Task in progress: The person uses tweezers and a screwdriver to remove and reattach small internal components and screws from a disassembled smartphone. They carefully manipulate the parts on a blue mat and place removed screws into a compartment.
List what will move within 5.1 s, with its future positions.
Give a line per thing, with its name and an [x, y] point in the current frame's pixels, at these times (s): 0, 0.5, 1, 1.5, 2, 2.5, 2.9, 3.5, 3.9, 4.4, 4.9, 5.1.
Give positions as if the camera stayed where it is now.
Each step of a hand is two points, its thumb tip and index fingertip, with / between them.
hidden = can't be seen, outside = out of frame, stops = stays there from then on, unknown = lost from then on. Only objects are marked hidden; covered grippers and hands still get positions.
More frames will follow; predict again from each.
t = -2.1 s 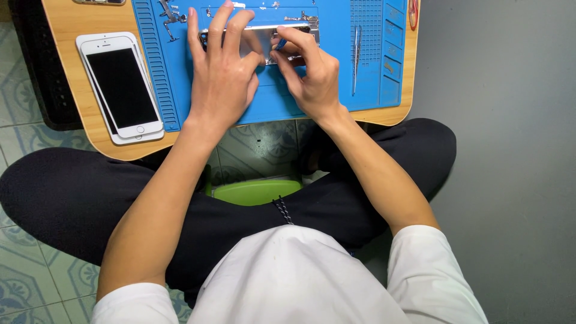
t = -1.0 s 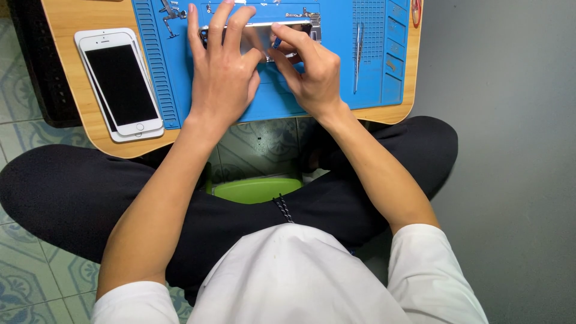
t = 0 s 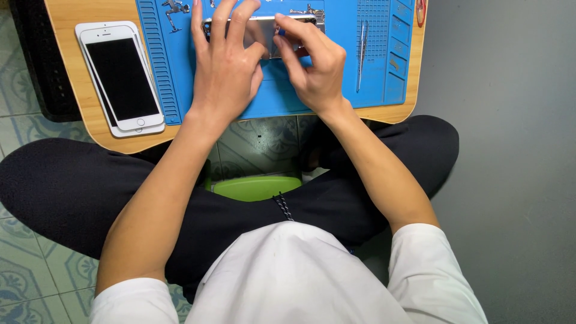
right hand: [280, 37]/[277, 19] [275, 30]/[272, 18] [273, 26]/[267, 13] [270, 27]/[272, 22] [274, 29]/[270, 16] [271, 27]/[270, 17] [271, 28]/[271, 19] [272, 31]/[272, 27] [274, 27]/[268, 14] [272, 26]/[268, 20] [274, 29]/[270, 26] [272, 29]/[271, 26]

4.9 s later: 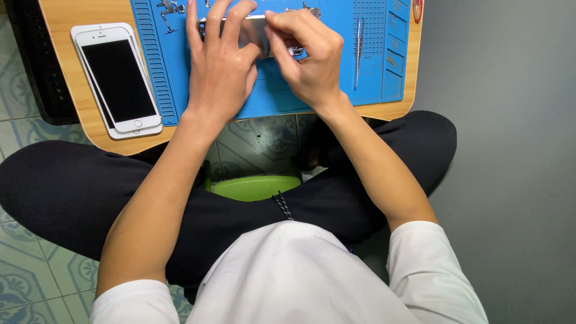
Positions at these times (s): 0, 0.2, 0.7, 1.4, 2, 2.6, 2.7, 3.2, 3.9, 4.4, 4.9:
blue-handled screwdriver: hidden hidden hidden [281, 26] [343, 33] hidden hidden hidden hidden hidden [386, 45]
left hand: [251, 57]/[254, 59] [251, 58]/[254, 60] [251, 55]/[253, 60] [254, 54]/[259, 54] [255, 56]/[264, 53] [245, 54]/[250, 36] [244, 52]/[253, 28] [238, 40]/[261, 12] [247, 35]/[261, 24] [244, 46]/[263, 17] [266, 61]/[259, 9]
right hand: [270, 27]/[266, 23] [268, 26]/[267, 23] [267, 26]/[265, 28] [281, 19]/[285, 11] [358, 13]/[348, 7] [272, 63]/[270, 61] [270, 62]/[269, 60] [272, 62]/[269, 58] [278, 68]/[274, 62] [307, 79]/[303, 67] [378, 45]/[363, 26]

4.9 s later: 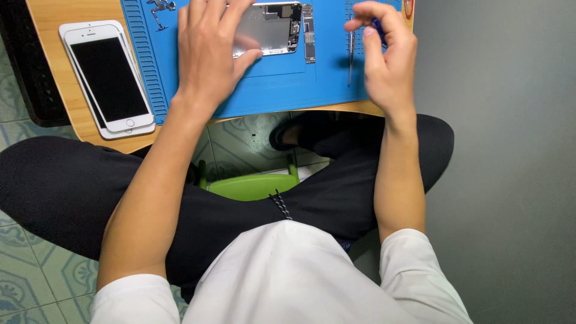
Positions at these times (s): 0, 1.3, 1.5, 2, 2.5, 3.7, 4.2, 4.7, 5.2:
open silver phone housing: [249, 30] [252, 32] [253, 33] [253, 38] [257, 40] [262, 43] stops
blue-handled screwdriver: [378, 29] outside outside outside stops
curved metal tweezers: [351, 51] [351, 51] [351, 51] [351, 33] outside outside outside stops
left hand: [260, 50]/outside [242, 39]/[258, 9] [237, 31]/[259, 10] [235, 30]/[256, 20] [246, 40]/[260, 26] [256, 36]/[265, 31] [256, 40]/[267, 32] [257, 37]/[267, 33] [259, 35]/[267, 33]
right hand: [370, 29]/[355, 10] outside outside [348, 39]/[358, 45] outside outside outside outside outside

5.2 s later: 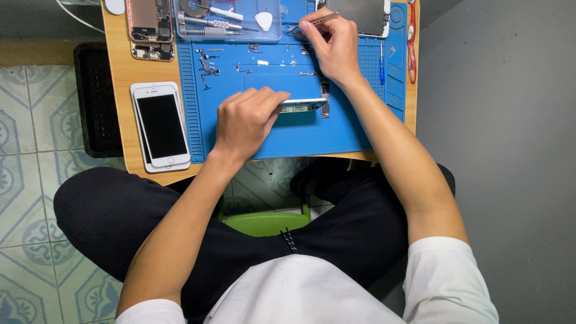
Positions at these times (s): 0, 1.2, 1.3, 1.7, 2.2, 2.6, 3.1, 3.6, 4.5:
curved metal tweezers: [316, 22] [336, 76] [335, 77] [332, 77] [342, 77] [322, 109] [320, 111] [321, 110] [341, 95]
right hand: [302, 22]/[299, 27] [326, 73]/[320, 79] [324, 74]/[319, 82] [322, 75]/[317, 81] [334, 72]/[327, 78] [303, 101]/[305, 102] [302, 101]/[303, 106] [299, 102]/[300, 104] [324, 88]/[318, 90]

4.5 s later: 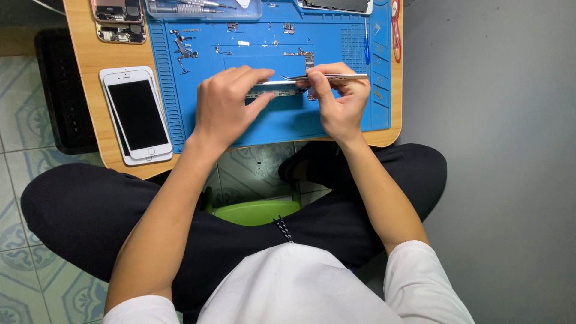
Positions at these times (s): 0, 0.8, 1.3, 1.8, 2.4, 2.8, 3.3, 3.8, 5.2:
open silver phone housing: [263, 89] [267, 86] [267, 88] [266, 88] [267, 88] [266, 87] [265, 84] [266, 79] [267, 75]
curved metal tweezers: [328, 77] [309, 97] [306, 97] [305, 98] [304, 98] [304, 98] [361, 90] [370, 73] [356, 89]
left hand: [268, 90]/[272, 75] [256, 74]/[269, 73] [254, 76]/[268, 76] [253, 75]/[267, 75] [254, 76]/[268, 74] [254, 76]/[268, 73] [251, 80]/[268, 57] [246, 82]/[267, 70] [262, 80]/[258, 91]
right hand: [310, 70]/[304, 73] [293, 93]/[290, 96] [291, 93]/[288, 97] [291, 93]/[288, 97] [290, 93]/[288, 97] [290, 94]/[287, 98] [360, 81]/[357, 77] [365, 79]/[361, 67] [369, 49]/[373, 53]

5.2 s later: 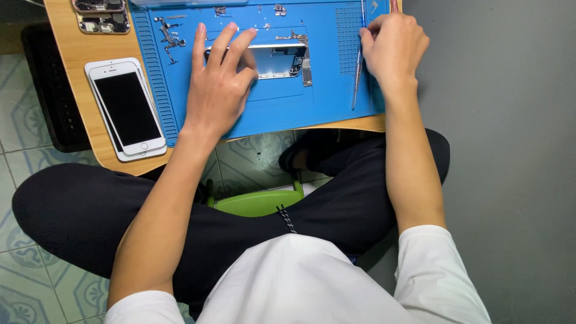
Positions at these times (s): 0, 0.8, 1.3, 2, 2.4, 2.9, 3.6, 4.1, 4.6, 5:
blue-handled screwdriver: [364, 20] [372, 7] [290, 70] [272, 65] [270, 60] [269, 61] [277, 58] stops
left hand: [252, 66]/[249, 78] [251, 70]/[252, 82] [253, 71]/[254, 80] [258, 74]/[259, 78] [256, 72]/[253, 80] [254, 73]/[252, 81] [255, 78]/[251, 77] [262, 81]/[252, 85] stops
right hand: [365, 28]/[369, 32] [376, 6]/[376, 9] [290, 68]/[288, 57] [273, 69]/[273, 54] [272, 61]/[278, 47] [269, 64]/[273, 48] [274, 60]/[284, 44] stops

